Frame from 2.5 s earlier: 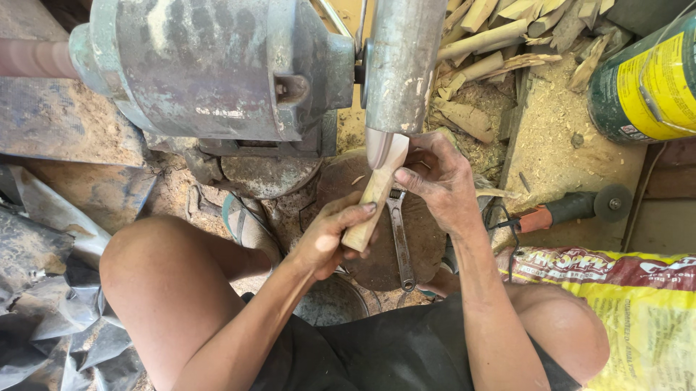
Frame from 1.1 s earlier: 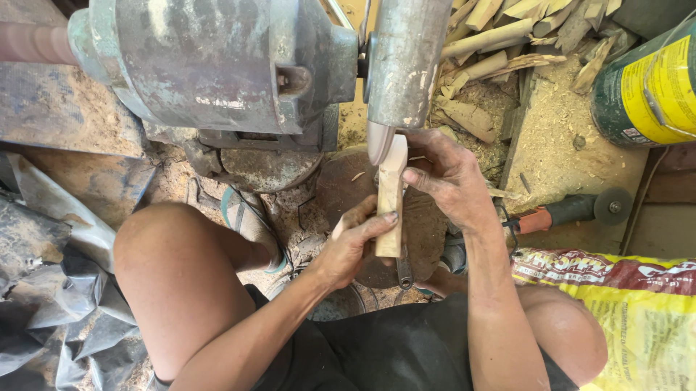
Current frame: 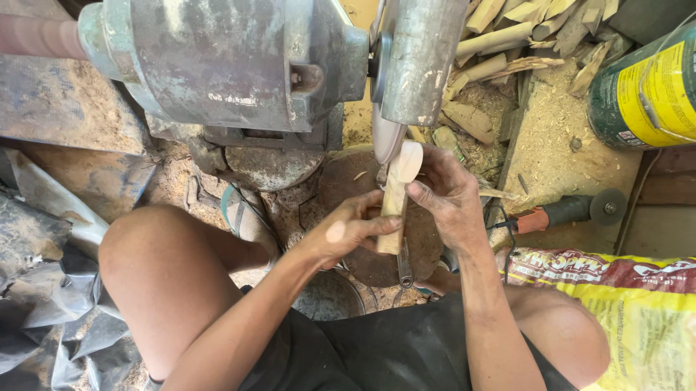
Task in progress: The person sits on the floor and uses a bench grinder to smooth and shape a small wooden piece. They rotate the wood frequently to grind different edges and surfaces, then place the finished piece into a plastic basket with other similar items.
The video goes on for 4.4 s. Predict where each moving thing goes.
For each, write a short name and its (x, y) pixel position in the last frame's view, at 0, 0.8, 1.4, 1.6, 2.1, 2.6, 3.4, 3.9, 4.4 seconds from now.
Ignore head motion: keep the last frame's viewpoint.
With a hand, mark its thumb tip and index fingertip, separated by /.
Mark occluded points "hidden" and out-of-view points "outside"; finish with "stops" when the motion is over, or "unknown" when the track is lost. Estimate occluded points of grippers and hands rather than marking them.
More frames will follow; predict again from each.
curved pale wooden handle: (396, 197) (415, 170) (417, 167) (419, 172) (418, 170) (421, 179) (396, 191) (400, 208) (406, 217)
left hand: (398, 223)/(398, 200) (440, 195)/(431, 173) (445, 185)/(436, 164) (444, 192)/(436, 172) (447, 189)/(439, 168) (445, 200)/(441, 181) (405, 215)/(409, 199) (400, 244)/(405, 206) (409, 254)/(411, 215)
right hand: (407, 188)/(414, 148) (418, 176)/(411, 144) (418, 170)/(412, 139) (417, 169)/(411, 138) (419, 170)/(414, 140) (417, 172)/(414, 141) (404, 173)/(410, 151) (414, 217)/(409, 171) (419, 231)/(414, 178)

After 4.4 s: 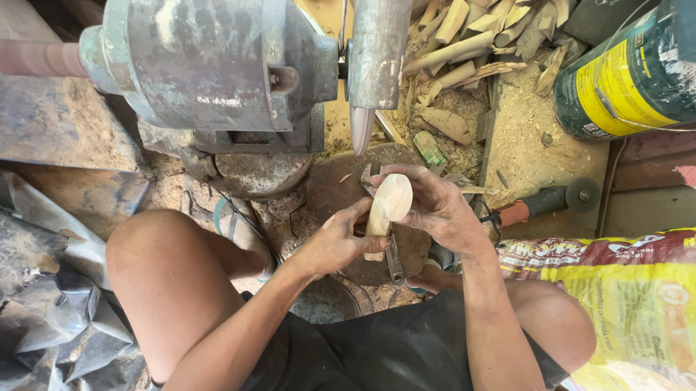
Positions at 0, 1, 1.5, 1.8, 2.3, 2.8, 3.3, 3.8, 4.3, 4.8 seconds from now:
curved pale wooden handle: (384, 210) (389, 196) (386, 199) (359, 201) (357, 201) (361, 172) (356, 167) stops
left hand: (390, 246)/(391, 210) (381, 206)/(372, 191) (365, 199)/(374, 162) (344, 210)/(327, 171) (351, 205)/(334, 164) (335, 192)/(324, 152) (331, 185)/(317, 149) (333, 186)/(318, 151) (333, 183)/(324, 151) (336, 185)/(330, 155)
right hand: (395, 220)/(387, 171) (399, 215)/(390, 181) (414, 238)/(397, 190) (399, 232)/(394, 191) (392, 245)/(390, 200) (400, 179)/(396, 152) (392, 168)/(388, 143) (389, 168)/(386, 142) stops

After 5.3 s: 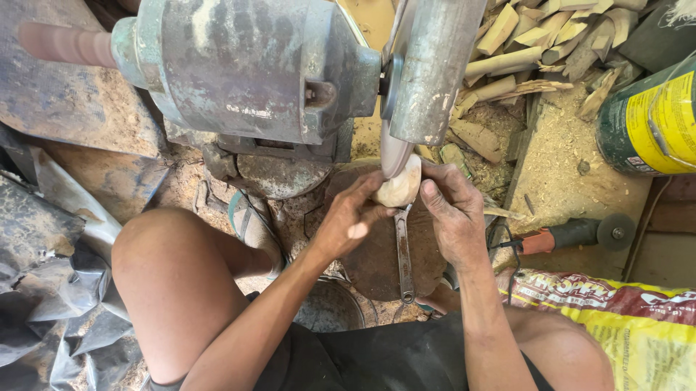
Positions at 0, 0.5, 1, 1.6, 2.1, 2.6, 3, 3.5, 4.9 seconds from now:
curved pale wooden handle: (399, 187) (408, 189) (414, 189) (419, 193) (416, 194) (417, 200) (421, 208) (429, 243) (401, 210)
left hand: (392, 210)/(392, 174) (416, 222)/(415, 189) (426, 225)/(428, 206) (430, 230)/(429, 202) (429, 232)/(433, 216) (425, 223)/(436, 219) (405, 236)/(400, 208) (398, 277)/(392, 244) (390, 244)/(382, 216)
right hand: (425, 186)/(417, 169) (425, 183)/(421, 165) (429, 177)/(424, 162) (436, 197)/(435, 172) (425, 185)/(427, 168) (423, 169)/(426, 157) (459, 193)/(451, 175) (476, 236)/(474, 197) (421, 199)/(423, 169)

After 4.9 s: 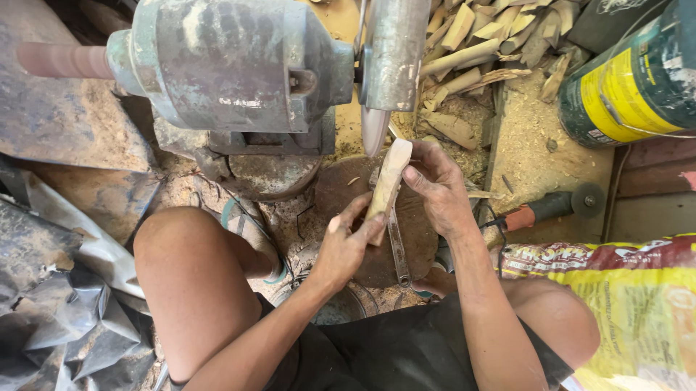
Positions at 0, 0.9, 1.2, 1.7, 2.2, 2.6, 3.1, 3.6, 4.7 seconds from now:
curved pale wooden handle: (387, 187) (381, 177) (387, 180) (394, 190) (393, 190) (382, 186) (353, 192) (355, 226) (378, 252)
left hand: (380, 219)/(371, 198) (370, 196)/(376, 187) (384, 203)/(385, 197) (404, 215)/(393, 201) (403, 216)/(393, 203) (381, 208)/(380, 200) (333, 209)/(326, 183) (332, 219)/(328, 175) (359, 214)/(361, 200)
right hand: (404, 172)/(404, 147) (397, 158)/(400, 138) (399, 161)/(399, 137) (404, 169)/(397, 141) (400, 170)/(394, 141) (397, 162)/(398, 139) (400, 225)/(400, 180) (383, 252)/(371, 221) (415, 218)/(349, 240)

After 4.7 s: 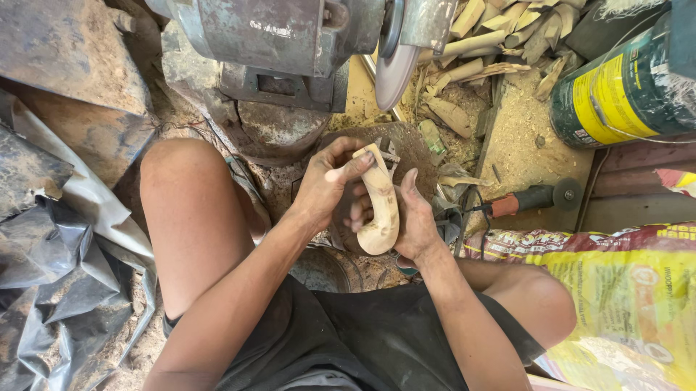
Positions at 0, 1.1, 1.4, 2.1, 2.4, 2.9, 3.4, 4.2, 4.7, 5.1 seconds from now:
curved pale wooden handle: (381, 200) (366, 189) (366, 186) (423, 155) (418, 143) (406, 133) (410, 129) (412, 131) (415, 141) (413, 133)
left hand: (368, 157)/(368, 150) (343, 159)/(365, 159) (339, 157)/(349, 150) (403, 199)/(413, 171) (400, 184)/(401, 154) (412, 174)/(402, 152) (432, 163)/(416, 146) (437, 164)/(417, 140) (436, 180)/(422, 162) (439, 168)/(420, 145)
right hand: (420, 168)/(353, 188) (388, 185)/(353, 186) (391, 182)/(361, 183) (459, 143)/(431, 140) (448, 132)/(440, 109) (420, 118)/(419, 95) (416, 107)/(415, 86) (419, 103)/(417, 83) (427, 131)/(423, 101) (417, 116)/(416, 89)

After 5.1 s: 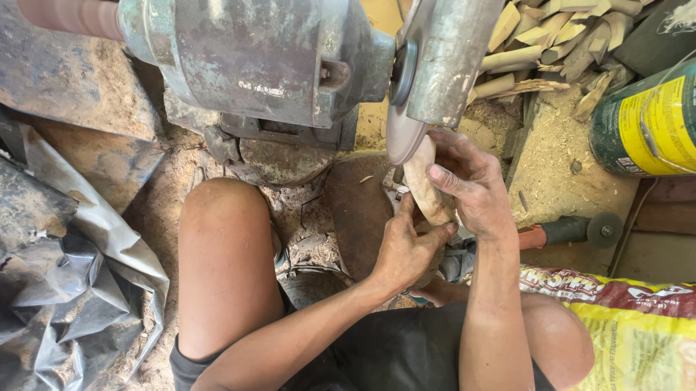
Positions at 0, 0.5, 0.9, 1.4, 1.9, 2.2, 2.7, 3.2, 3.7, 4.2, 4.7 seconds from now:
curved pale wooden handle: (424, 185) (423, 185) (425, 181) (432, 192) (433, 209) (416, 226) outside outside outside outside outside
left hand: (452, 226)/(433, 193) (439, 222)/(427, 189) (434, 209)/(421, 184) (434, 245)/(422, 205) (405, 244)/(400, 211) (388, 202)/(393, 196) outside/(505, 366) outside outside outside outside
right hand: (428, 173)/(431, 136) (429, 149)/(438, 113) (451, 135)/(454, 113) (440, 204)/(456, 139) (460, 209)/(463, 166) (443, 251)/(456, 221) outside/(505, 356) outside outside (411, 374)/(436, 380) outside

